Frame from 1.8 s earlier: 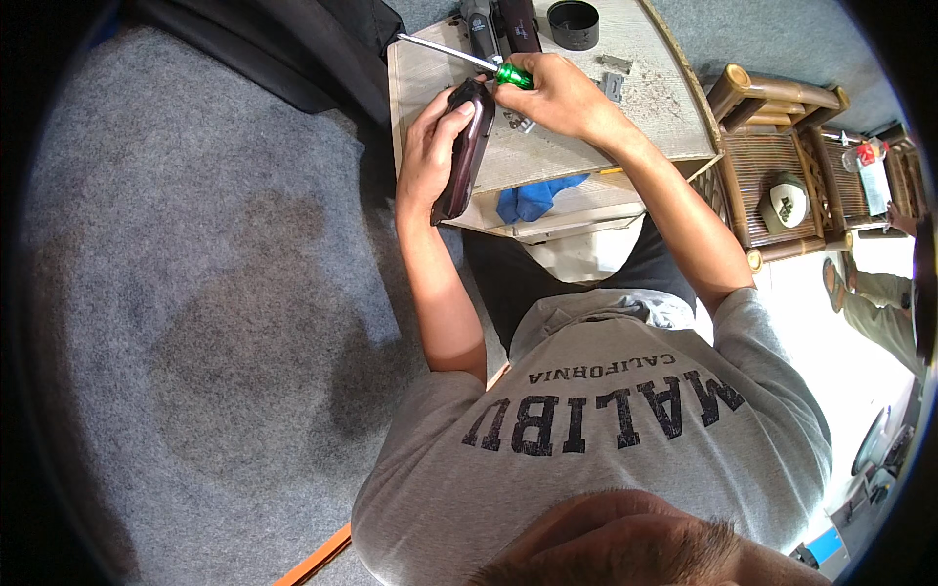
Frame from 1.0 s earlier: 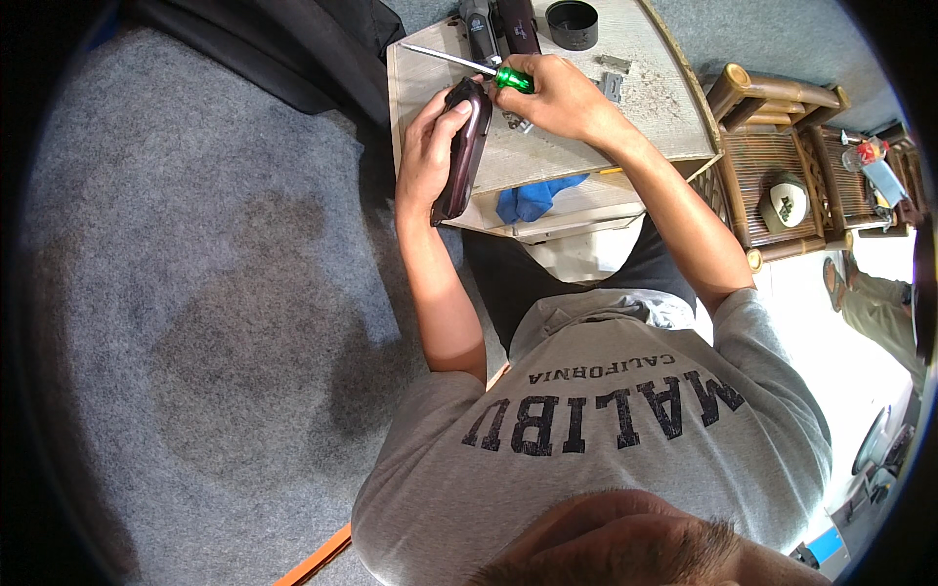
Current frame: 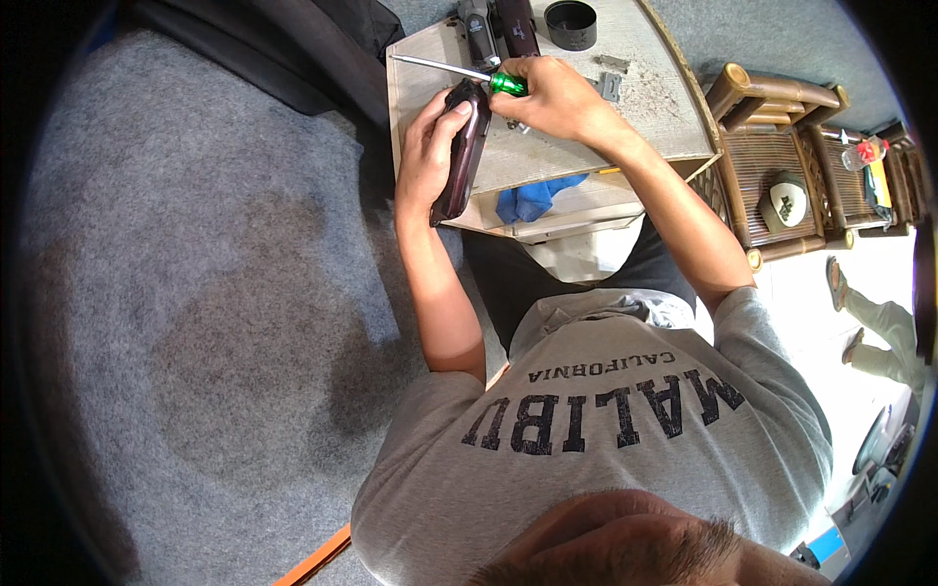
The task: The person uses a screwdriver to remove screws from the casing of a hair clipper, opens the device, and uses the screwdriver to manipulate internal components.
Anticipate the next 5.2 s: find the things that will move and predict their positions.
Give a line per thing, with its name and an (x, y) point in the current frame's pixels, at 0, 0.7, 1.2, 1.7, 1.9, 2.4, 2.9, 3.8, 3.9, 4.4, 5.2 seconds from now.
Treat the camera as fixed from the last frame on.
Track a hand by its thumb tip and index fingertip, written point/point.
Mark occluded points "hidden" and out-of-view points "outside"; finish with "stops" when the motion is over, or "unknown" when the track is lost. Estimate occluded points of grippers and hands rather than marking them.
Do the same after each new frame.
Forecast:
maroon hair clipper: (465, 148) (464, 147) (462, 148) (446, 130) (444, 132) (448, 124) (457, 125) (469, 125) (469, 125) (465, 128) (474, 127)
green-handled screwdriver: (490, 78) (543, 83) (553, 64) (501, 147) (488, 153) (482, 157) (486, 140) (490, 131) (490, 131) (492, 121) (494, 121)
left hand: (466, 108)/(477, 103) (465, 106)/(480, 94) (463, 104)/(477, 87) (404, 93)/(434, 62) (401, 96)/(426, 67) (401, 95)/(426, 89) (412, 95)/(430, 84) (428, 89)/(451, 82) (428, 89)/(451, 82) (435, 107)/(442, 75) (451, 105)/(452, 75)
right hand: (493, 104)/(502, 91) (550, 102)/(562, 83) (550, 84)/(562, 71) (474, 153)/(499, 140) (464, 168)/(495, 147) (475, 170)/(506, 153) (463, 159)/(502, 145) (472, 145)/(509, 143) (473, 144)/(509, 143) (475, 137)/(504, 140) (487, 137)/(499, 97)

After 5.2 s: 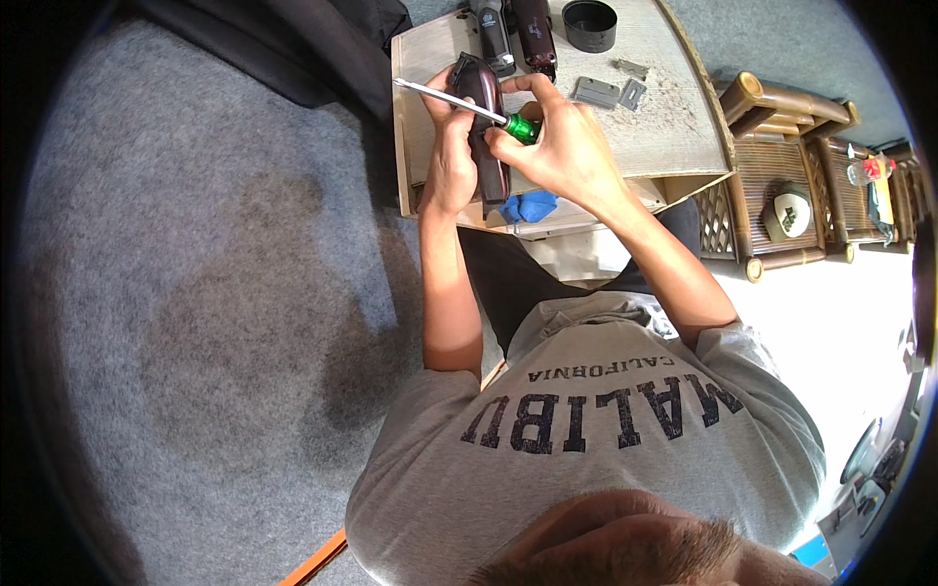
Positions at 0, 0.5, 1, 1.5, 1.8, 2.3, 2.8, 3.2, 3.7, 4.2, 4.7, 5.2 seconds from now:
maroon hair clipper: (485, 127) (486, 124) (474, 126) (448, 117) (448, 125) (436, 133) (441, 127) stops
green-handled screwdriver: (506, 122) (514, 104) (509, 107) (492, 140) (499, 140) (508, 120) (599, 175) (579, 174) (576, 170) (577, 172) (569, 165) (561, 149)
left hand: (462, 104)/(464, 71) (457, 98)/(471, 75) (434, 88)/(449, 75) (403, 91)/(427, 84) (403, 91)/(429, 90) (389, 100)/(442, 95) (398, 91)/(423, 86) (399, 89)/(437, 86) (398, 89)/(441, 87) (403, 88)/(432, 83) (412, 85)/(430, 82) (408, 85)/(420, 82)
right hand: (498, 139)/(512, 97) (513, 133)/(513, 89) (506, 137)/(508, 95) (490, 175)/(484, 98) (506, 166)/(486, 121) (512, 147)/(505, 118) (612, 194)/(600, 168) (595, 194)/(582, 170) (594, 192)/(580, 169) (592, 190)/(577, 167) (575, 169)/(577, 167) (569, 158)/(575, 129)

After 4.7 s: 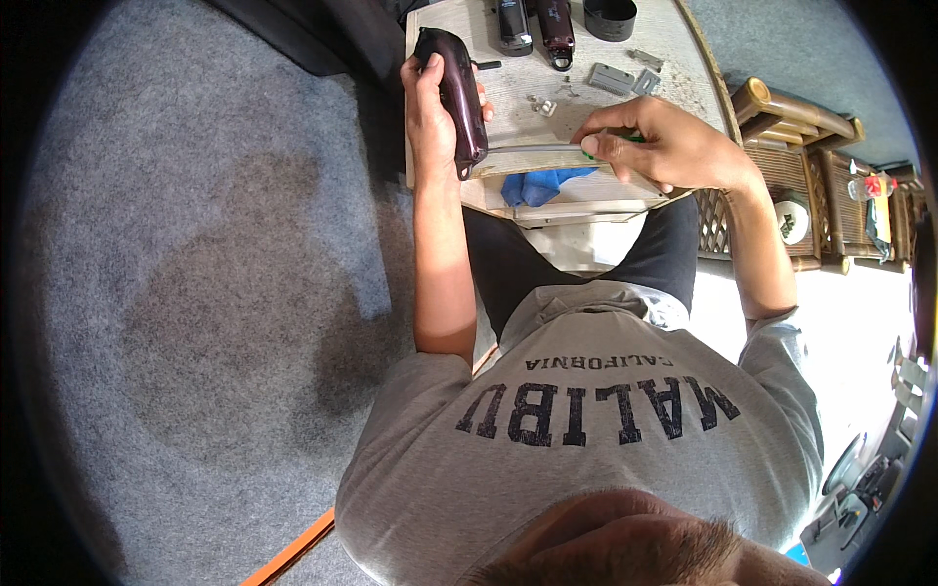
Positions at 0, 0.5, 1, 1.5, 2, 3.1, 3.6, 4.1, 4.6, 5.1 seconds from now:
maroon hair clipper: (457, 98) (452, 99) (457, 78) (469, 71) (458, 77) (454, 85) (457, 85) stops
green-handled screwdriver: (580, 148) (574, 131) (582, 108) (590, 98) (588, 102) (589, 107) (591, 112) stops
left hand: (427, 58)/(444, 58) (422, 58)/(434, 57) (432, 36)/(438, 35) (443, 28)/(446, 30) (431, 35)/(434, 37) (423, 42)/(430, 45) (428, 39)/(423, 43) stops
right hand: (587, 152)/(588, 151) (581, 140)/(588, 113) (606, 121)/(611, 94) (610, 114)/(611, 83) (611, 121)/(616, 93) (622, 120)/(622, 93) (622, 126)/(619, 103) stops

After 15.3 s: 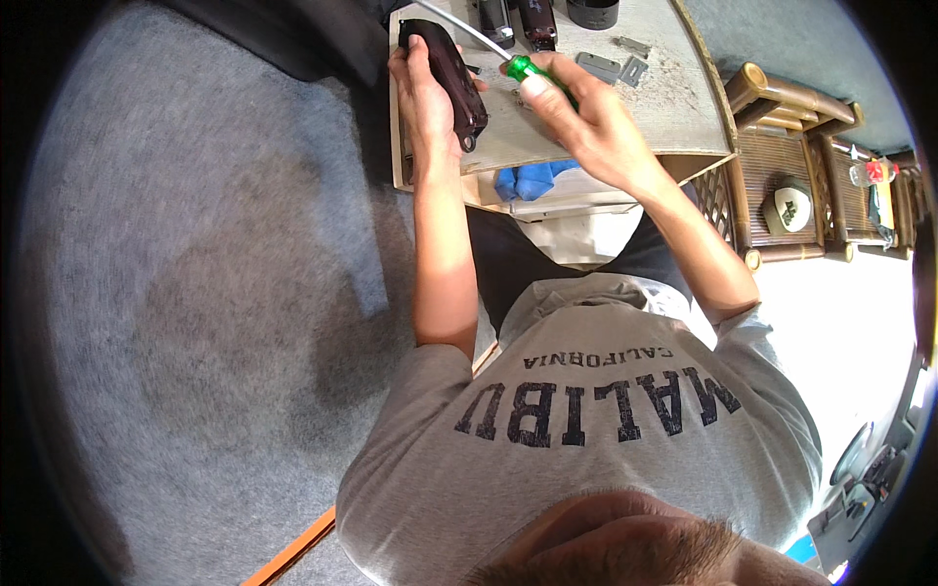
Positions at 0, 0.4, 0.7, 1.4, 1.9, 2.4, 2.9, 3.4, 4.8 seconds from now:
maroon hair clipper: (453, 81) (451, 83) (449, 84) (455, 84) (452, 85) (451, 85) (452, 84) (451, 85) (482, 90)
green-handled screwdriver: (510, 60) (512, 89) (494, 104) (482, 108) (485, 105) (484, 106) (486, 104) (555, 67) (511, 98)
left hand: (409, 39)/(423, 42) (405, 42)/(427, 43) (403, 42)/(436, 47) (416, 39)/(434, 43) (413, 41)/(430, 42) (413, 40)/(429, 44) (410, 42)/(429, 44) (414, 40)/(430, 41) (449, 67)/(457, 51)
right hand: (520, 92)/(521, 82) (489, 118)/(508, 103) (492, 126)/(501, 108) (501, 135)/(505, 109) (497, 131)/(505, 110) (499, 134)/(503, 114) (501, 127)/(506, 109) (565, 86)/(573, 66) (484, 123)/(506, 76)

